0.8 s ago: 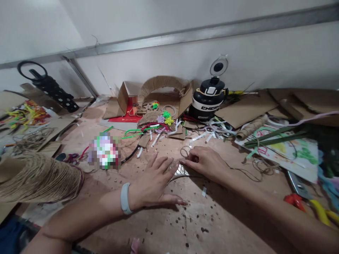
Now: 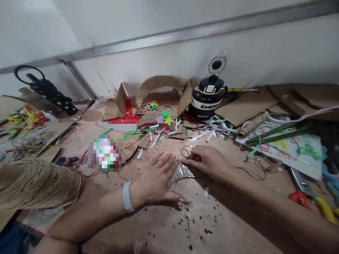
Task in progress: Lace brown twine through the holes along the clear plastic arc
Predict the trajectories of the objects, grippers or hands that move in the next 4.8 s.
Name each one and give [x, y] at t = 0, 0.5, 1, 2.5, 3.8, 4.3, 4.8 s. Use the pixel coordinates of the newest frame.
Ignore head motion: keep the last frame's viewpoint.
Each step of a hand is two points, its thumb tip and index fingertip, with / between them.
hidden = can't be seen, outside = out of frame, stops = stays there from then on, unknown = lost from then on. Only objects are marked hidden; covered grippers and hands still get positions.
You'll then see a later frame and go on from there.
taped crescent arc with twine edging: [177, 174] [178, 177] [178, 178] [185, 178] [187, 180] stops
loose strand of brown twine: [186, 152] [188, 152] [188, 152] [196, 152] [205, 160] [206, 161] [204, 163]
left hand: [185, 206]/[179, 163] [188, 214]/[180, 167] [187, 211]/[183, 165] [196, 204]/[193, 163] [199, 205]/[198, 164] [200, 205]/[197, 164] [203, 200]/[200, 165]
right hand: [184, 160]/[193, 162] [186, 163]/[193, 164] [189, 162]/[195, 164] [195, 164]/[202, 166] [204, 161]/[210, 164] [206, 164]/[211, 168] [206, 164]/[209, 168]

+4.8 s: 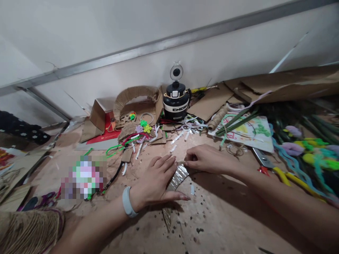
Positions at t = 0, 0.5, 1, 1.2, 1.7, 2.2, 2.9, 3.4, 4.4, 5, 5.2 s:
taped crescent arc with twine edging: [173, 183] [170, 186] [170, 186] [170, 186] [170, 186] [170, 187] [170, 186] [169, 188] stops
loose strand of brown twine: [185, 162] [184, 161] [192, 162] [192, 161] [192, 161] [195, 161] [204, 150] stops
left hand: [187, 199]/[181, 165] [184, 162]/[177, 161] [183, 163]/[177, 161] [183, 163]/[177, 161] [185, 162]/[177, 161] [190, 162]/[180, 160] [190, 162]/[180, 160] [195, 162]/[187, 159] [194, 162]/[187, 160] [197, 162]/[192, 160] [197, 162]/[192, 160]
right hand: [186, 162]/[190, 165] [183, 162]/[191, 165] [192, 162]/[200, 164] [192, 162]/[200, 165] [192, 163]/[201, 166] [195, 162]/[203, 166] [198, 165]/[206, 169] [197, 165]/[206, 169] [201, 166]/[213, 172] stops

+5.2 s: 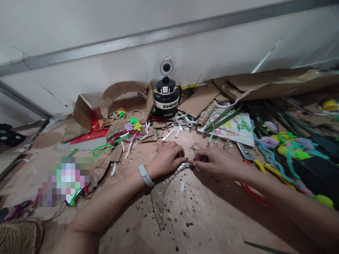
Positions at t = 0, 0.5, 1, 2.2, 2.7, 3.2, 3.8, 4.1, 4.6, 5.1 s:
taped crescent arc with twine edging: [160, 188] [160, 188] [160, 188] [160, 189] [164, 194] [172, 204] [176, 208] stops
loose strand of brown twine: [195, 147] [195, 147] [196, 148] [200, 149] stops
left hand: [187, 158]/[182, 156] [187, 159]/[182, 156] [190, 160]/[183, 157] [193, 163]/[189, 160] [193, 163]/[189, 161] [192, 166]/[188, 164] [192, 167]/[188, 166] [199, 167]/[188, 165] [196, 167]/[189, 162] [204, 181]/[203, 165]
right hand: [191, 161]/[200, 166] [192, 161]/[203, 168] [191, 162]/[203, 169] [196, 163]/[204, 169] [197, 165]/[206, 171] [199, 166]/[206, 170] [198, 166]/[204, 168] [199, 166]/[203, 168] [200, 167]/[203, 168] [203, 167]/[204, 168]

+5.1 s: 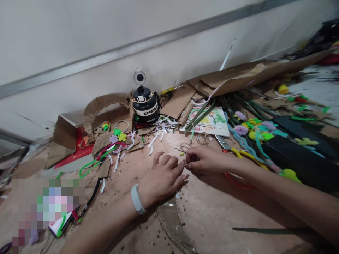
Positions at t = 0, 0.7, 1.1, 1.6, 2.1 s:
left hand: [188, 178]/[187, 163] [185, 180]/[181, 161] [193, 197]/[179, 162] [176, 218]/[164, 167] [173, 240]/[162, 179]
right hand: [188, 165]/[189, 165] [183, 165]/[188, 165] [180, 158]/[187, 162] [181, 161]/[180, 155] [181, 204]/[162, 166]

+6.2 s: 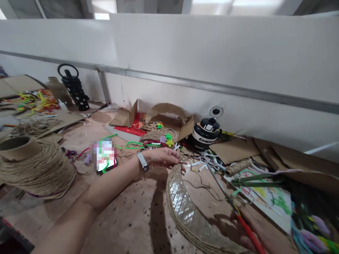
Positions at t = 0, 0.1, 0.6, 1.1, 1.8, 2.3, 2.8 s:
taped crescent arc with twine edging: [186, 215] [192, 216] [186, 218] [187, 221] [184, 223] [182, 230] [159, 231]
loose strand of brown twine: [197, 180] [197, 180] [198, 184] [200, 186] [207, 187] stops
scissors with red and yellow handles: [235, 209] [224, 208] [215, 202] [213, 203] [212, 204] [211, 207] [236, 192]
left hand: [182, 165]/[180, 163] [182, 165]/[181, 163] [183, 167]/[185, 166] [183, 172]/[187, 170] [184, 175]/[189, 173] [187, 184]/[191, 183] [184, 189]/[186, 186]
right hand: [228, 226]/[222, 209] [227, 229]/[216, 209] [216, 221]/[218, 218] [212, 219]/[219, 220] [213, 219]/[217, 219] [210, 222]/[216, 220] [238, 202]/[246, 213]

